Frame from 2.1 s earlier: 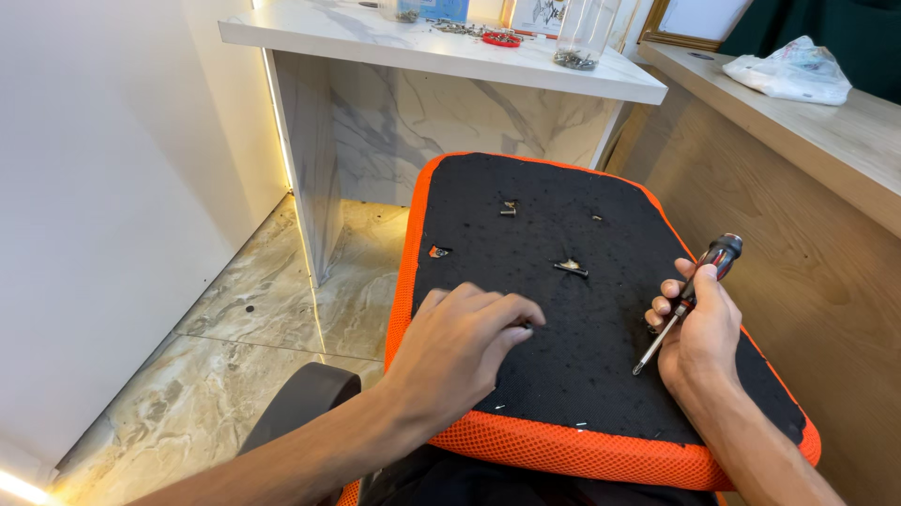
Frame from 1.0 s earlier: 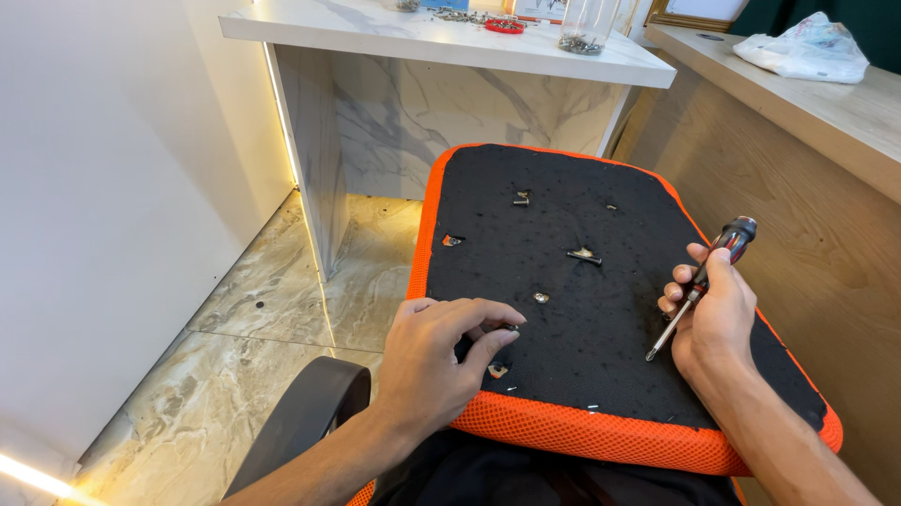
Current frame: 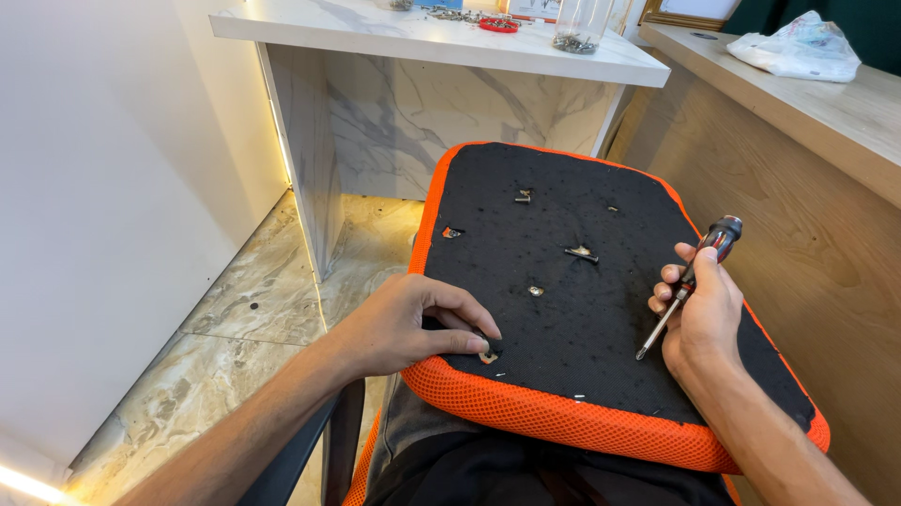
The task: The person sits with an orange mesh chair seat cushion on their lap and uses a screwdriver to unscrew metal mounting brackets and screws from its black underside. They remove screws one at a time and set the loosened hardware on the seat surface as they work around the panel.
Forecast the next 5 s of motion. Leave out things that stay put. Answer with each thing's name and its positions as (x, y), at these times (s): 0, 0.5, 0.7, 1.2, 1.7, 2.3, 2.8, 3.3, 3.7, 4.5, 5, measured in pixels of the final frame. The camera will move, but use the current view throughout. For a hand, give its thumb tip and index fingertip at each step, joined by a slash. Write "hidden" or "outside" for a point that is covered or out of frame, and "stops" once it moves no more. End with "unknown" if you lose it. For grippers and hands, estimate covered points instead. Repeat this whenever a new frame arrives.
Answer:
red and black screwdriver: (693, 275) (691, 275) (690, 275) (693, 274) (641, 257) (586, 264) (594, 260) (596, 259) (582, 251) (593, 254) (536, 223)
left hand: (479, 349)/(490, 335) (486, 353)/(495, 334) (484, 353)/(494, 338) (494, 365)/(509, 350) (502, 358)/(508, 348) (494, 359)/(504, 338) (498, 362)/(511, 342) (498, 369)/(511, 347) (496, 366)/(510, 348) (498, 364)/(512, 336) (492, 358)/(500, 338)
right hand: (712, 248)/(679, 251) (710, 248)/(678, 252) (710, 247)/(678, 252) (715, 251)/(681, 249) (658, 252)/(638, 233) (587, 274)/(579, 216) (574, 280)/(594, 211) (571, 282)/(592, 216) (547, 277)/(577, 222) (563, 285)/(577, 221) (544, 234)/(511, 199)

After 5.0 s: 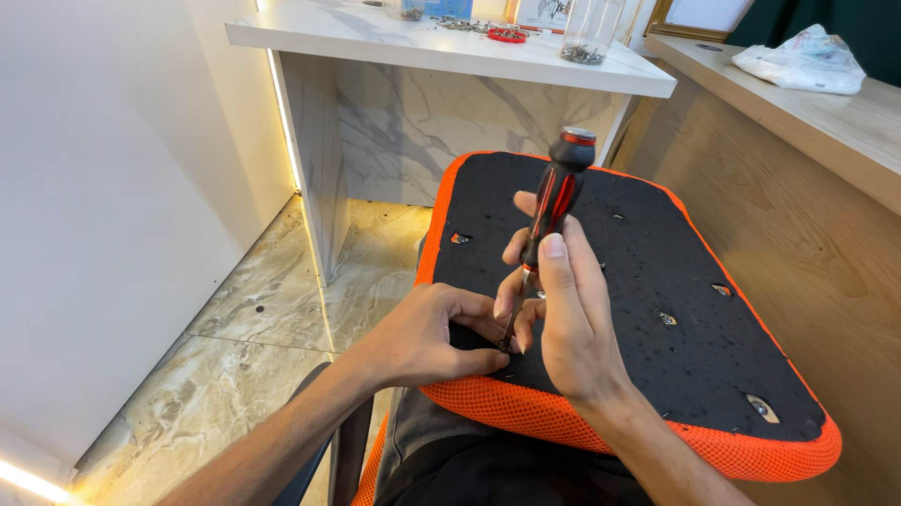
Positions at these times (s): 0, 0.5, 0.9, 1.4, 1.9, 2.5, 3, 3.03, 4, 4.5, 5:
red and black screwdriver: (545, 229) (549, 228) (533, 229) (543, 231) (559, 237) (564, 233) (552, 232) (552, 232) (552, 233) (560, 237) (567, 238)
left hand: (499, 362)/(507, 342) (516, 342)/(514, 338) (506, 364)/(511, 345) (500, 366)/(511, 347) (505, 369)/(509, 346) (503, 360)/(502, 344) (503, 369)/(502, 342) stops
right hand: (553, 240)/(520, 205) (582, 203)/(522, 183) (561, 217)/(502, 184) (542, 230)/(514, 211) (578, 232)/(544, 195) (579, 232)/(550, 185) (584, 232)/(540, 190) (581, 231)/(535, 194) (555, 231)/(518, 210) (599, 228)/(531, 205) (608, 227)/(535, 200)

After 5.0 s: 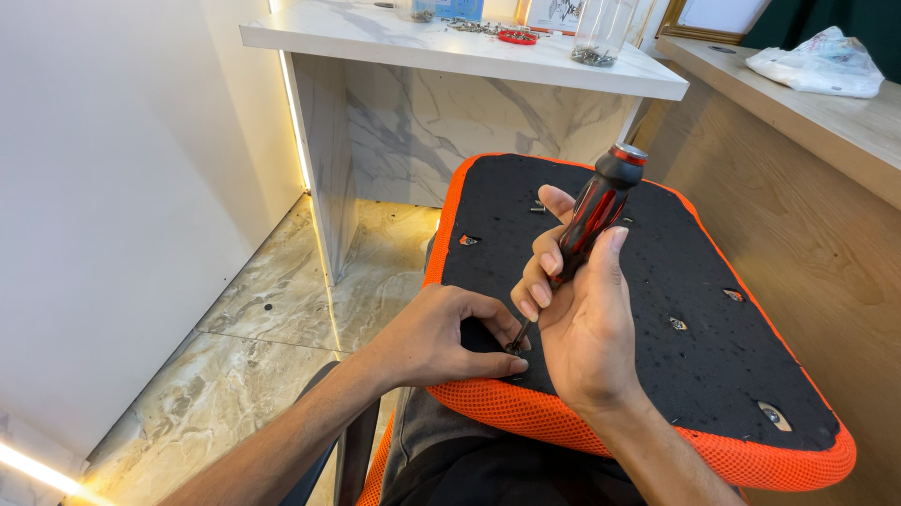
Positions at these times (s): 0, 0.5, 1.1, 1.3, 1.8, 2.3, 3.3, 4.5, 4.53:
red and black screwdriver: (579, 242) (585, 245) (570, 251) (570, 251) (588, 249) (618, 256) (576, 240) (550, 235) (550, 234)
left hand: (518, 371)/(515, 347) (509, 369)/(513, 347) (481, 357)/(515, 322) (498, 373)/(515, 345) (519, 372)/(519, 349) (505, 359)/(514, 343) (506, 363)/(515, 346) (511, 360)/(504, 350) (511, 360)/(505, 350)
right hand: (621, 231)/(547, 203) (618, 236)/(557, 205) (556, 245)/(542, 207) (556, 247)/(543, 207) (580, 239)/(572, 193) (649, 234)/(625, 194) (558, 237)/(577, 180) (590, 220)/(513, 205) (585, 221)/(513, 210)

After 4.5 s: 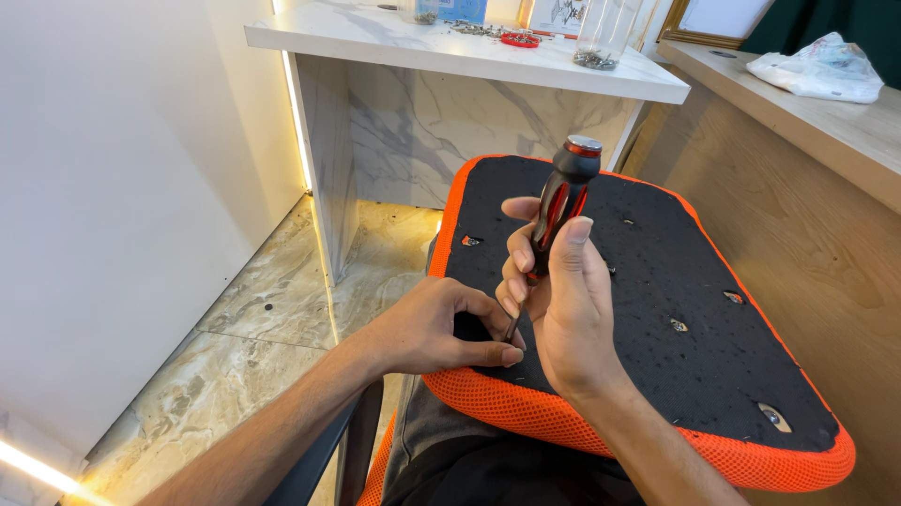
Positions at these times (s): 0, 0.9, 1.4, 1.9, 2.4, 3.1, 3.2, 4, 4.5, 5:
red and black screwdriver: (550, 235) (544, 235) (542, 235) (549, 239) (554, 237) (546, 237) (545, 239) (563, 242) (567, 245) (580, 243)
right hand: (585, 222)/(514, 210) (578, 219)/(511, 206) (560, 229)/(509, 216) (577, 225)/(517, 222) (577, 226)/(524, 216) (567, 226)/(512, 212) (546, 237)/(521, 215) (593, 227)/(531, 203) (593, 238)/(545, 201) (637, 229)/(561, 221)

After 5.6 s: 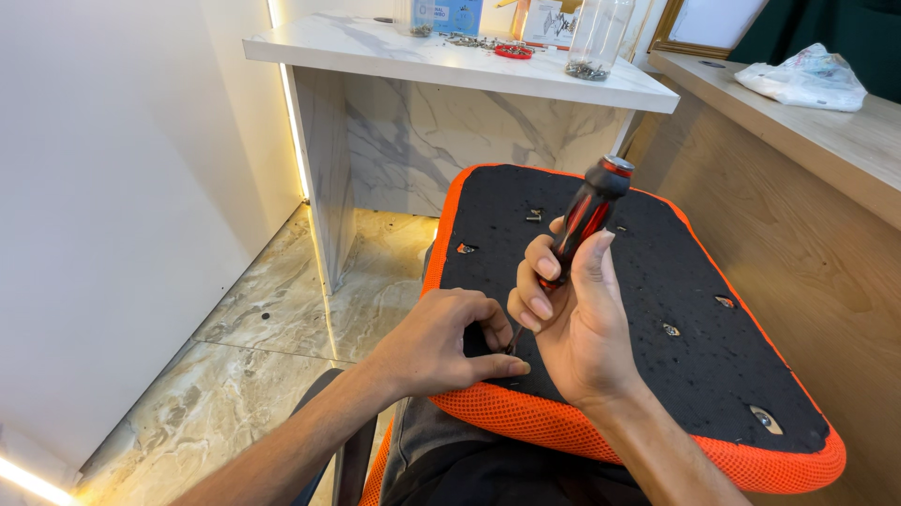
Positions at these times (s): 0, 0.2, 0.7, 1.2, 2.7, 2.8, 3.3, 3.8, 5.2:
right hand: (614, 233)/(553, 232) (615, 226)/(547, 230) (563, 244)/(524, 225) (586, 236)/(549, 219) (594, 233)/(525, 216) (565, 244)/(521, 228) (578, 241)/(520, 234) (566, 241)/(525, 231) (565, 234)/(528, 225)

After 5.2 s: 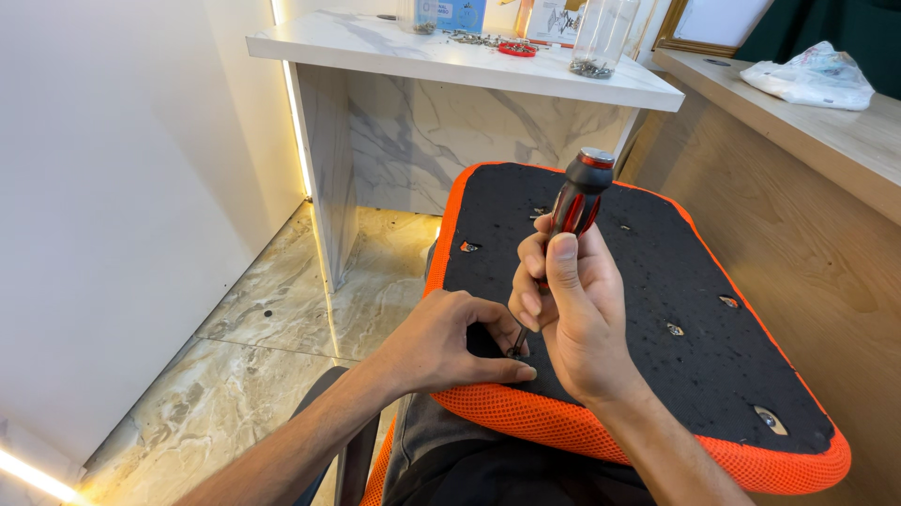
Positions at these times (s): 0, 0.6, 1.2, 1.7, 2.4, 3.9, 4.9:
left hand: (527, 377)/(510, 354) (526, 370)/(511, 356) (521, 369)/(505, 343) (514, 365)/(521, 351) (517, 372)/(517, 342) (471, 333)/(516, 271) (501, 386)/(523, 315)
right hand: (570, 231)/(532, 222) (608, 236)/(528, 219) (575, 238)/(512, 228) (565, 245)/(512, 232) (600, 236)/(524, 222) (570, 245)/(527, 232) (550, 259)/(531, 238)

